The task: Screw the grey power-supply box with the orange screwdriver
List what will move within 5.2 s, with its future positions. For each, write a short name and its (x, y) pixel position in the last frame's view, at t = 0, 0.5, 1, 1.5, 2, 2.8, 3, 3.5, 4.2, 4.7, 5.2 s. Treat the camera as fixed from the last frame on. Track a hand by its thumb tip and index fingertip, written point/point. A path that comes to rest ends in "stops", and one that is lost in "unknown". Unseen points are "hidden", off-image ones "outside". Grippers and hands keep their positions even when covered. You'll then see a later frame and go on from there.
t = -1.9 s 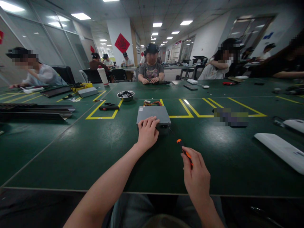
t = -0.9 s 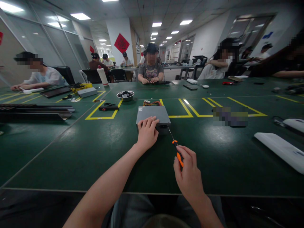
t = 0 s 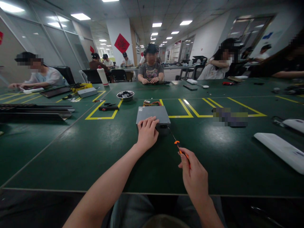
right hand: (183, 158)/(180, 150) (178, 158)/(178, 148) (178, 157)/(176, 150) (180, 156)/(178, 150) (177, 150)/(177, 150) (176, 150)/(173, 148) (177, 149)/(171, 146) (177, 150)/(172, 147) stops

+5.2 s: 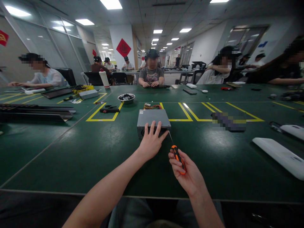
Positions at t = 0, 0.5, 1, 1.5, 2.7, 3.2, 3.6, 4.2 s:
orange and black screwdriver: (175, 151) (176, 151) (176, 151) (170, 154) (164, 151) (161, 152) (163, 149) (169, 147)
left hand: (160, 141)/(169, 131) (161, 141)/(169, 131) (161, 141)/(169, 131) (154, 134)/(161, 125) (160, 135)/(160, 136) (161, 138)/(160, 141) (162, 135)/(160, 140) (157, 131)/(161, 125)
right hand: (177, 152)/(174, 149) (177, 153)/(173, 150) (177, 153)/(175, 151) (170, 155)/(168, 155) (165, 152)/(162, 150) (163, 157)/(161, 152) (168, 174)/(160, 168) (176, 169)/(167, 163)

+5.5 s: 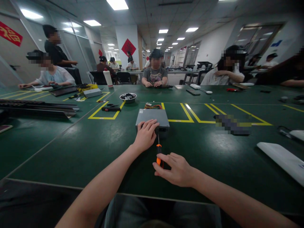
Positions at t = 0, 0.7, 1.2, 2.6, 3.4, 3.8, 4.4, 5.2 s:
right hand: (160, 173)/(155, 166) (158, 175)/(159, 167) (159, 175)/(158, 165) (161, 171)/(156, 163) (165, 163)/(159, 159) (162, 166)/(164, 160) (162, 173)/(159, 163) (160, 175)/(155, 163)

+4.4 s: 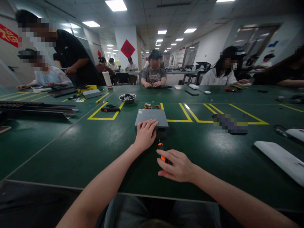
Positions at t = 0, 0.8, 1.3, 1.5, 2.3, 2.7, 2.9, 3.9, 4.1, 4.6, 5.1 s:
orange and black screwdriver: (161, 149) (159, 150) (161, 150) (164, 148) (176, 148) (175, 147) (174, 148) (164, 149) stops
right hand: (161, 172)/(159, 163) (159, 174)/(154, 162) (158, 170)/(160, 162) (162, 160)/(160, 157) (174, 158)/(174, 159) (172, 157)/(173, 158) (170, 160)/(171, 157) (164, 172)/(160, 161) (163, 172)/(165, 161) (165, 170)/(165, 163) (165, 171)/(163, 162)

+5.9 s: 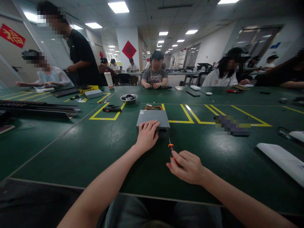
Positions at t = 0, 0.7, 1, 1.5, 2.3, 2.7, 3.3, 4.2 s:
orange and black screwdriver: (171, 149) (174, 149) (180, 147) (178, 148) stops
left hand: (156, 132)/(160, 124) (156, 133)/(160, 123) (156, 134)/(160, 123) (155, 138)/(163, 131) (156, 141)/(165, 132) stops
right hand: (170, 164)/(170, 163) (176, 161)/(172, 160) (179, 157)/(179, 155) (179, 160)/(177, 158) stops

